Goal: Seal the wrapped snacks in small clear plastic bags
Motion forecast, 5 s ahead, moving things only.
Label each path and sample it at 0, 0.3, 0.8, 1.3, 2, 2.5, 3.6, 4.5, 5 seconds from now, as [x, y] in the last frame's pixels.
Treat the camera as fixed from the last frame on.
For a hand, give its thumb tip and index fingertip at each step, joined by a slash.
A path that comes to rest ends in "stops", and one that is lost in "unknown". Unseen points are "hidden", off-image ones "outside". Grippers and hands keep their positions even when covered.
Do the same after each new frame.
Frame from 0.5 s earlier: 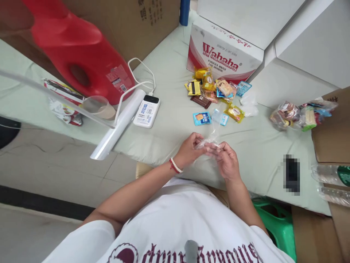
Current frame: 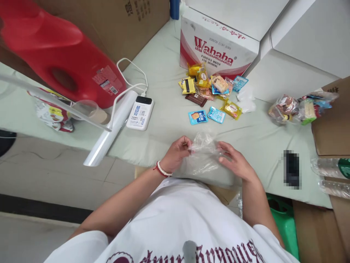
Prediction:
clear plastic bag: [203, 153] [200, 151] [199, 154] [203, 144] [209, 149] [205, 139] [202, 146] [194, 149] [198, 140]
beige wrapped biscuit: [219, 84] [219, 84] [219, 84] [219, 84] [219, 84] [219, 84] [222, 81] [197, 145] [197, 145]
left hand: [196, 154]/[188, 149] [194, 147]/[189, 152] [161, 127]/[161, 136] [172, 114]/[170, 115] [173, 127]/[171, 132] [185, 104]/[182, 106] [176, 154]/[179, 143] [167, 162]/[172, 163] [172, 127]/[173, 123]
right hand: [216, 159]/[216, 145] [209, 136]/[209, 139] [227, 141]/[227, 144] [240, 136]/[237, 134] [233, 156]/[233, 148] [238, 153]/[240, 149] [221, 85]/[227, 79] [215, 169]/[210, 170] [205, 124]/[203, 119]

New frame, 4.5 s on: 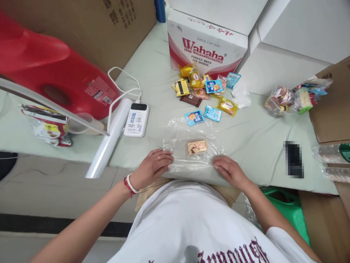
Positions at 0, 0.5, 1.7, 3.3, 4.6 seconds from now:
clear plastic bag: [194, 150] [197, 141] [205, 146] [293, 103] [292, 106]
beige wrapped biscuit: [197, 147] [197, 147] [204, 147] [293, 104] [292, 106]
left hand: [168, 165]/[173, 166] [170, 130]/[170, 127] [199, 144]/[203, 146] [186, 158]/[186, 156] [209, 137]/[205, 142]
right hand: [216, 168]/[211, 169] [202, 124]/[200, 119] [210, 148]/[204, 142] [293, 107]/[291, 111] [214, 149]/[210, 149]

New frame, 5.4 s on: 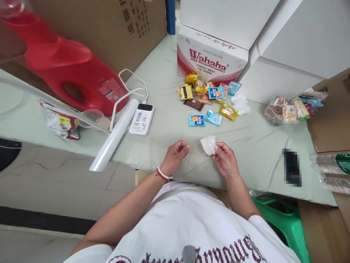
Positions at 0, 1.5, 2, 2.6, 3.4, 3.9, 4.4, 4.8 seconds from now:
clear plastic bag: [208, 145] [203, 149] [199, 152] [208, 151] [205, 158] [207, 165] [199, 161] [195, 160]
left hand: [193, 145]/[188, 151] [177, 127]/[173, 136] [184, 136]/[180, 133] [190, 144]/[192, 147] [192, 144]/[194, 150] [192, 155]/[192, 161] [185, 145]/[187, 146] [181, 148]/[184, 147]
right hand: [214, 147]/[213, 147] [234, 139]/[237, 140] [209, 136]/[210, 141] [215, 134]/[218, 139] [204, 141]/[206, 143] [191, 141]/[190, 140] [191, 141]/[195, 141] [192, 136]/[197, 137]

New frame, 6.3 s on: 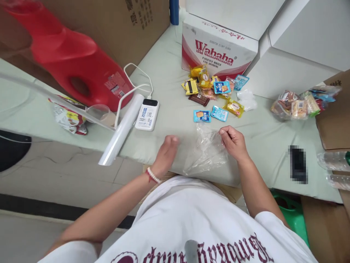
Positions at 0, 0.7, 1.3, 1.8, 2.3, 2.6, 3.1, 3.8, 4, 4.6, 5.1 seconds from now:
clear plastic bag: [205, 151] [215, 151] [213, 151] [207, 144] [215, 143] [215, 143] [215, 143] [215, 143] [215, 143] [210, 138] [209, 139]
yellow wrapped cake: [234, 107] [234, 107] [234, 107] [234, 107] [235, 106] [235, 105] [209, 142] [202, 144] [207, 146] stops
right hand: [220, 131]/[220, 136] [226, 144]/[226, 133] [218, 127]/[218, 129] [231, 128]/[230, 132] [239, 115]/[241, 112] [240, 110]/[237, 103] [213, 133]/[212, 132] [205, 150]/[202, 137] [214, 165]/[213, 146] [231, 142]/[231, 147] [218, 117]/[216, 120]

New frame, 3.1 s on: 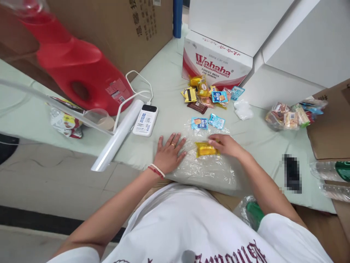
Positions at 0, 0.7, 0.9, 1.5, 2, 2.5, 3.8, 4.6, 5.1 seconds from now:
clear plastic bag: [208, 157] [208, 157] [208, 157] [208, 146] [207, 147] [203, 151] [203, 151] [209, 148] [207, 145]
blue cracker packet: [200, 123] [200, 123] [200, 123] [200, 123] [200, 123] [200, 126] [205, 154] [208, 152] [213, 145]
left hand: [185, 152]/[187, 139] [183, 155]/[187, 142] [182, 180]/[190, 165] [183, 143]/[181, 148] [177, 163]/[180, 165] [180, 175]/[185, 168] [193, 147]/[196, 147] [186, 142]/[188, 144] [190, 140]/[190, 144]
right hand: [211, 141]/[209, 139] [203, 158]/[200, 144] [211, 173]/[210, 154] [229, 150]/[228, 155] [216, 125]/[214, 128] [200, 130]/[204, 125] [209, 167]/[207, 150] [219, 166]/[219, 167] [218, 149]/[219, 151]

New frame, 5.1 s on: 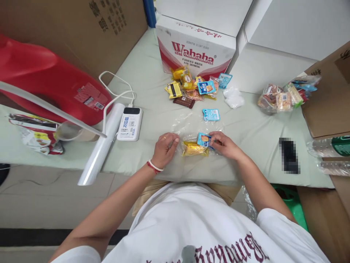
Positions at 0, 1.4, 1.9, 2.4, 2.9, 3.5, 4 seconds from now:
clear plastic bag: [197, 142] [193, 144] [199, 147] [188, 142] [186, 142] [194, 144] [196, 145]
yellow wrapped cake: [194, 149] [180, 143] [184, 137] [183, 143] [180, 141] [179, 133] [181, 136]
blue cracker packet: [204, 140] [200, 152] [200, 152] [195, 145] [195, 145] [198, 145] [200, 146]
left hand: [178, 139]/[179, 143] [187, 157]/[195, 153] [193, 145]/[195, 143] [189, 145]/[189, 138] [182, 137]/[176, 129] [188, 143]/[188, 142] [186, 146]/[192, 143]
right hand: [210, 143]/[211, 145] [199, 142]/[199, 144] [207, 127]/[210, 125] [194, 154]/[185, 149] [192, 157]/[180, 151] [190, 160]/[182, 156] [190, 160]/[182, 158]

